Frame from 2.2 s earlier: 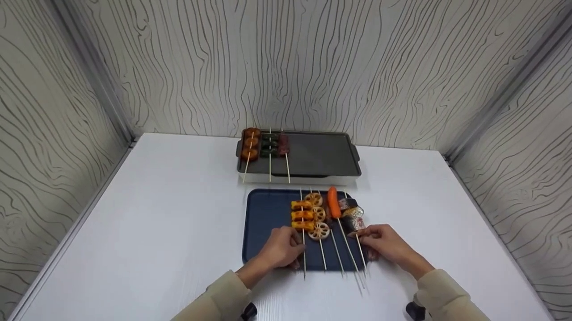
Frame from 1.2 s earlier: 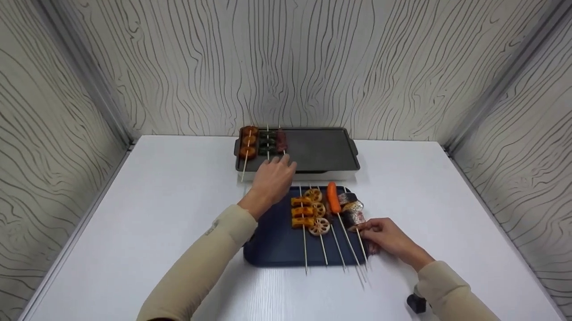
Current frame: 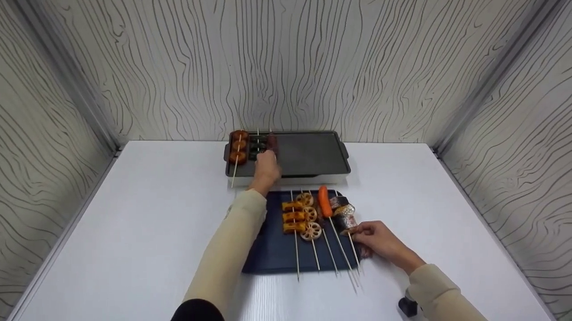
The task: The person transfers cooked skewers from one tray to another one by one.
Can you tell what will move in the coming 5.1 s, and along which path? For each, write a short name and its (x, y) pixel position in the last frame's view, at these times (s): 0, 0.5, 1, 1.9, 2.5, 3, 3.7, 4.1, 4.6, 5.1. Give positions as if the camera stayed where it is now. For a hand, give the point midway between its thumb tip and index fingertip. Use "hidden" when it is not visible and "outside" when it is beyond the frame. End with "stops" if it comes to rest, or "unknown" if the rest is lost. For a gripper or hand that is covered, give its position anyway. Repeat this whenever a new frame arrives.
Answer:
dark red meat skewer: (273, 144) (279, 144) (286, 143) (295, 182) (286, 201) (276, 211) stops
left hand: (282, 174) (283, 174) (294, 175) (300, 219) (292, 239) (285, 245) (289, 248) (285, 243) (276, 210) (268, 185)

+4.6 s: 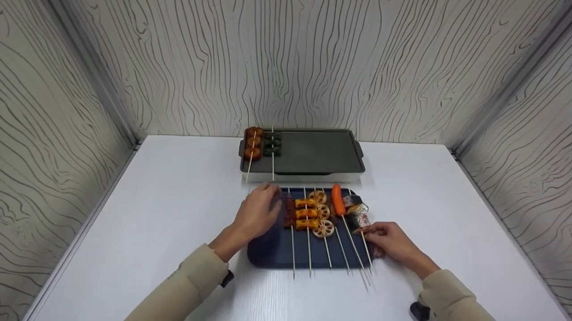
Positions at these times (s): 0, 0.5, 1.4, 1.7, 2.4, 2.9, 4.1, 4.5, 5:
green pepper skewer: (273, 144) (273, 144) (272, 143) (275, 143) (282, 137) (289, 140) (286, 173) (282, 188) (276, 203)
left hand: (289, 206) (282, 181) (280, 172) (277, 172) (282, 172) (294, 173) (291, 213) (288, 229) (283, 243)

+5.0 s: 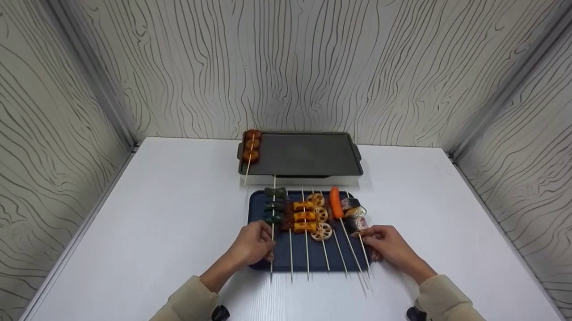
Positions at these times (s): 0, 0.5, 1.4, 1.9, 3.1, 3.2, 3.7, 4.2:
left hand: (281, 246) (278, 253) (266, 218) (256, 178) stops

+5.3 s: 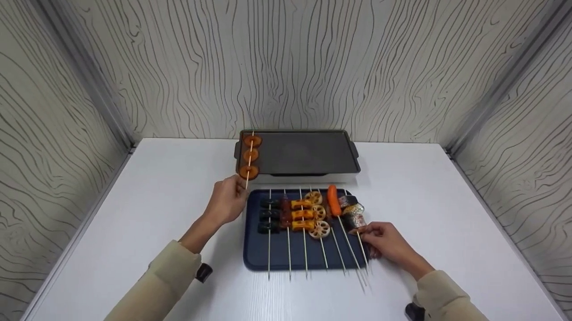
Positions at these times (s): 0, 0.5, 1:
skewer of round brown slices: (251, 156) (249, 178) (248, 202)
left hand: (255, 197) (255, 222) (253, 245)

